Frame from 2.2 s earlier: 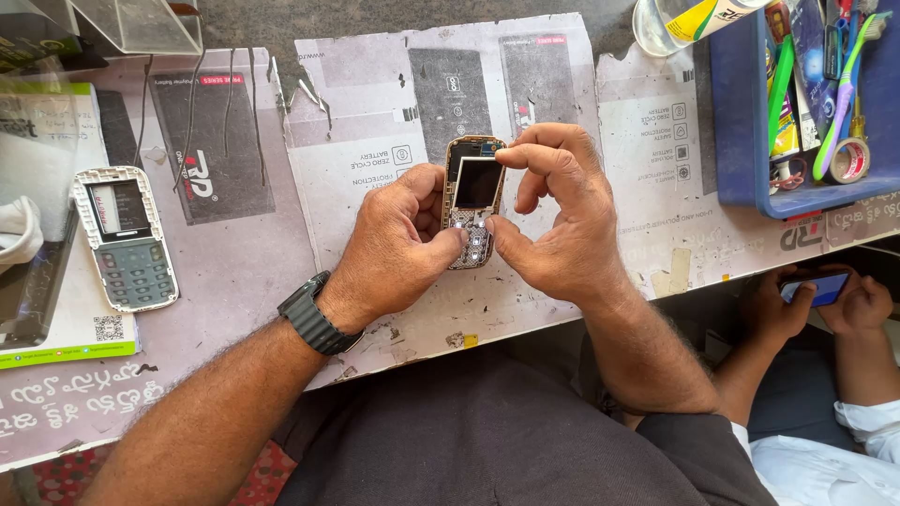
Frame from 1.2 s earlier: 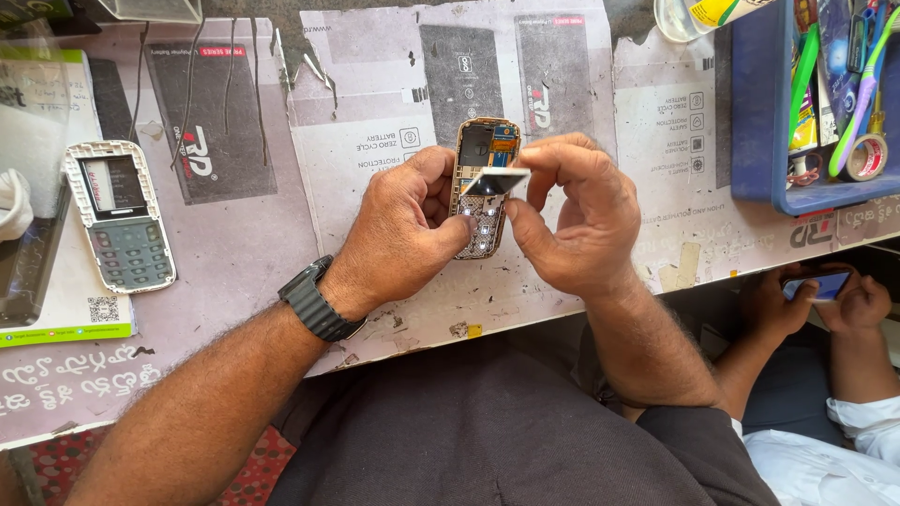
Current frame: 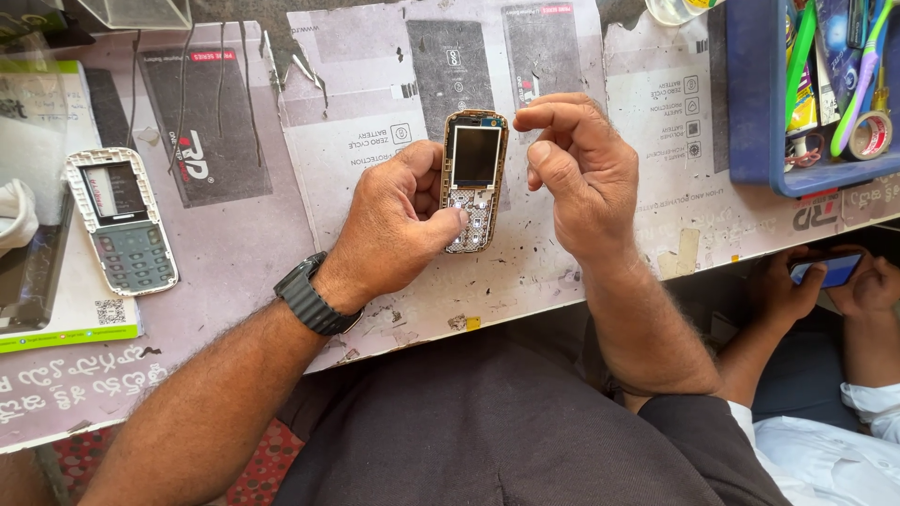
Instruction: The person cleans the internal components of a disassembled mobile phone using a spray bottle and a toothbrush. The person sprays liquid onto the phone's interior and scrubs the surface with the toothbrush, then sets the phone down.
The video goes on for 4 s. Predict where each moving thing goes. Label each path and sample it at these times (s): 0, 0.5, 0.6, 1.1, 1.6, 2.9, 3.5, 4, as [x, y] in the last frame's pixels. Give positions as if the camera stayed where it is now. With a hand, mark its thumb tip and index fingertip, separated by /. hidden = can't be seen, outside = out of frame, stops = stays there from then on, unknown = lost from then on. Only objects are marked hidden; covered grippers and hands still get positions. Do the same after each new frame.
left hand: [461, 215]/[469, 169] [456, 213]/[468, 167] [458, 214]/[468, 167] [456, 213]/[466, 170] [457, 214]/[469, 172] [456, 213]/[480, 162] [458, 211]/[478, 159] [455, 216]/[466, 115]
right hand: [518, 113]/[499, 81] [470, 162]/[463, 76] [469, 162]/[467, 82] [479, 167]/[504, 129] [475, 162]/[507, 122] [490, 176]/[509, 111] [476, 130]/[498, 79] [488, 132]/[512, 88]

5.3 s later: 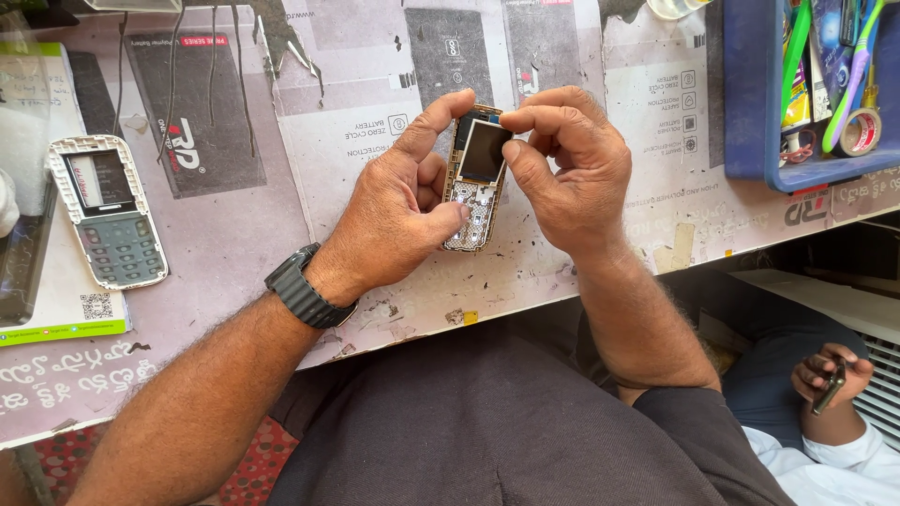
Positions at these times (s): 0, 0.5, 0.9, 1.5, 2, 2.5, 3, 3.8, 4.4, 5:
opened keypad phone with exposed board and screen: [475, 179] [476, 177] [478, 174] [473, 148] [486, 170] [486, 180] [476, 164] [468, 151] [466, 145] [462, 151]
left hand: [456, 215]/[459, 93] [456, 215]/[456, 89] [457, 210]/[437, 77] [508, 185]/[476, 137] [461, 155]/[458, 99] [449, 126]/[504, 146] [431, 119]/[497, 135] [417, 119]/[470, 136] [414, 119]/[458, 142] [412, 115]/[462, 139]
right hand: [485, 115]/[482, 87] [485, 75]/[485, 21] [474, 113]/[448, 51] [489, 135]/[490, 83] [519, 147]/[512, 86] [513, 156]/[511, 87] [492, 125]/[492, 55] [457, 137]/[504, 17] [450, 126]/[487, 17] [490, 118]/[546, 32]

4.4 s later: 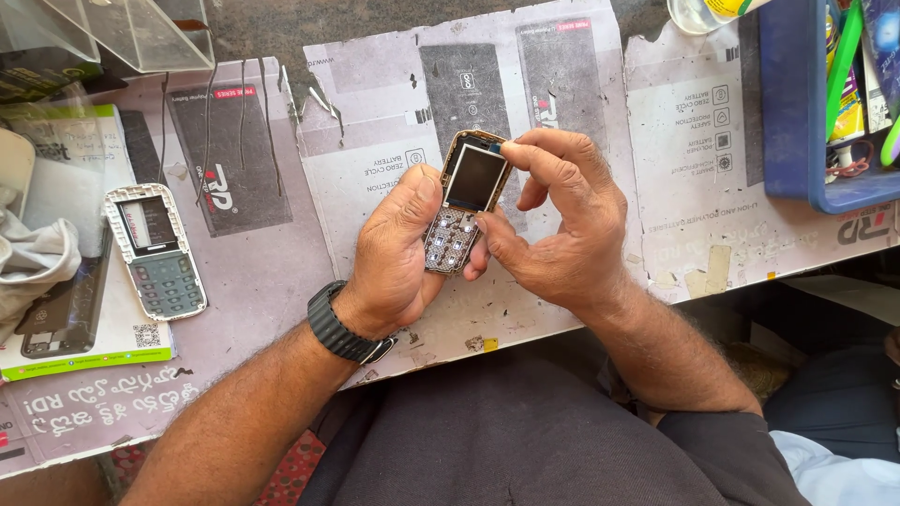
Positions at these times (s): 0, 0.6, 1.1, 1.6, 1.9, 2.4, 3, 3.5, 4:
left hand: [421, 175]/[463, 193] [420, 171]/[467, 190] [440, 168]/[487, 177] [427, 171]/[463, 184] [419, 169]/[456, 189] [423, 173]/[458, 192] [405, 168]/[447, 182] [413, 181]/[467, 199] [417, 182]/[461, 204]
right hand: [447, 189]/[473, 103] [480, 187]/[529, 110] [550, 198]/[568, 146] [471, 217]/[507, 149] [469, 222]/[495, 162] [460, 224]/[489, 156] [464, 245]/[483, 209] [424, 260]/[470, 158] [446, 260]/[490, 156]

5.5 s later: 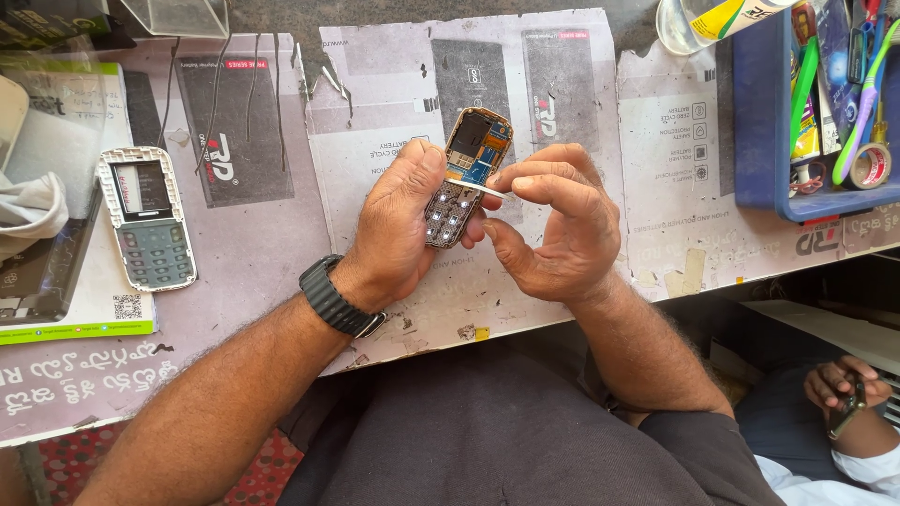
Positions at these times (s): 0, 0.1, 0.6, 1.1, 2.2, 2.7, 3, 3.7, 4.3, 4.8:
opened keypad phone with exposed board and screen: [465, 179] [466, 179] [464, 174] [465, 179] [465, 185] [465, 185] [465, 185] [469, 180] [476, 188] [490, 196]
left hand: [431, 148]/[454, 170] [430, 147]/[453, 169] [435, 150]/[452, 169] [438, 151]/[465, 169] [442, 156]/[467, 173] [439, 156]/[467, 173] [439, 158]/[465, 173] [441, 151]/[466, 169] [448, 149]/[485, 169] [457, 146]/[500, 171]
right hand: [479, 218]/[518, 182] [480, 218]/[516, 187] [495, 194]/[526, 171] [517, 179]/[539, 158] [525, 177]/[549, 157] [526, 176]/[551, 155] [530, 169]/[553, 150] [523, 189]/[554, 160] [519, 171]/[548, 156] [507, 159]/[510, 87]

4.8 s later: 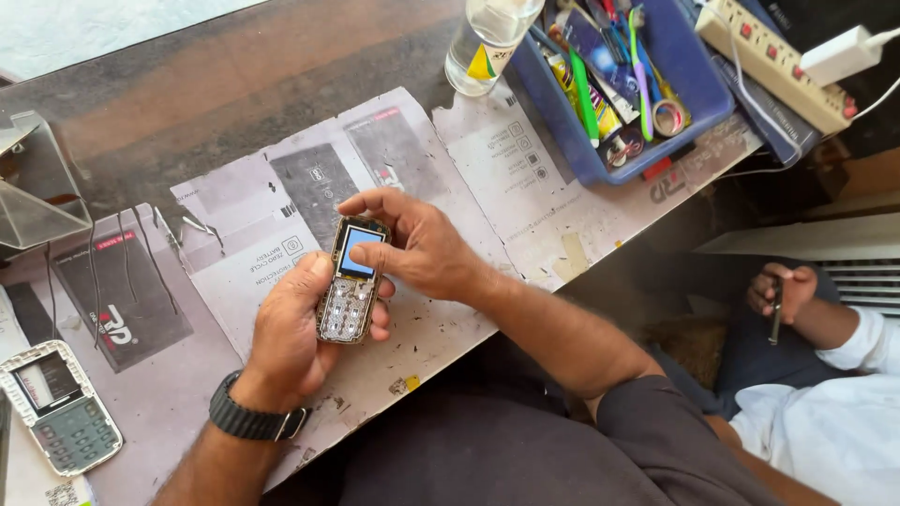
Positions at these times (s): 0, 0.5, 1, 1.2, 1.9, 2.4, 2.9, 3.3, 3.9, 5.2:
opened keypad phone with exposed board and screen: [353, 281] [349, 275] [350, 263] [333, 300] [318, 300] [345, 312] [347, 315] [340, 305] [335, 293] hidden
left hand: [317, 257]/[361, 261] [367, 282]/[360, 249] [349, 288]/[337, 261] [336, 318]/[315, 288] [330, 315]/[310, 286] [347, 327]/[327, 298] [349, 330]/[331, 297] [341, 325]/[327, 293] [333, 316]/[316, 286] unknown
right hand: [341, 250]/[328, 205] [327, 242]/[324, 202] [337, 238]/[330, 211] [492, 216]/[506, 178] [442, 300]/[463, 268] [438, 302]/[452, 274] outside/[863, 202] [819, 225]/[799, 223] [455, 275]/[465, 261] [862, 314]/[845, 250]

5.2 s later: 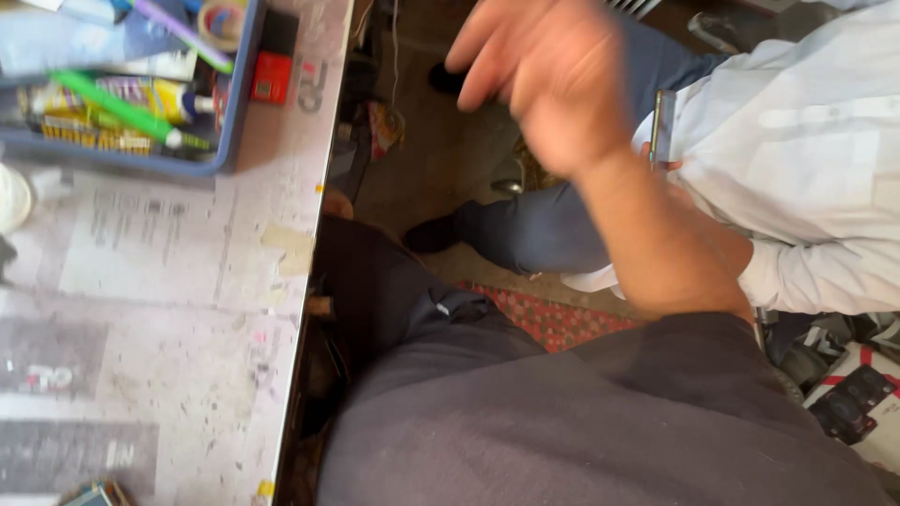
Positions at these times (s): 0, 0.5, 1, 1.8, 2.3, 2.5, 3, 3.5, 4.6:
black smartphone wrapped in yellow rubber bands: hidden [647, 58] [503, 125] outside outside outside hidden hidden hidden
right hand: [520, 107]/[479, 35] [738, 109]/[652, 79] [551, 139]/[538, 129] outside outside outside unknown

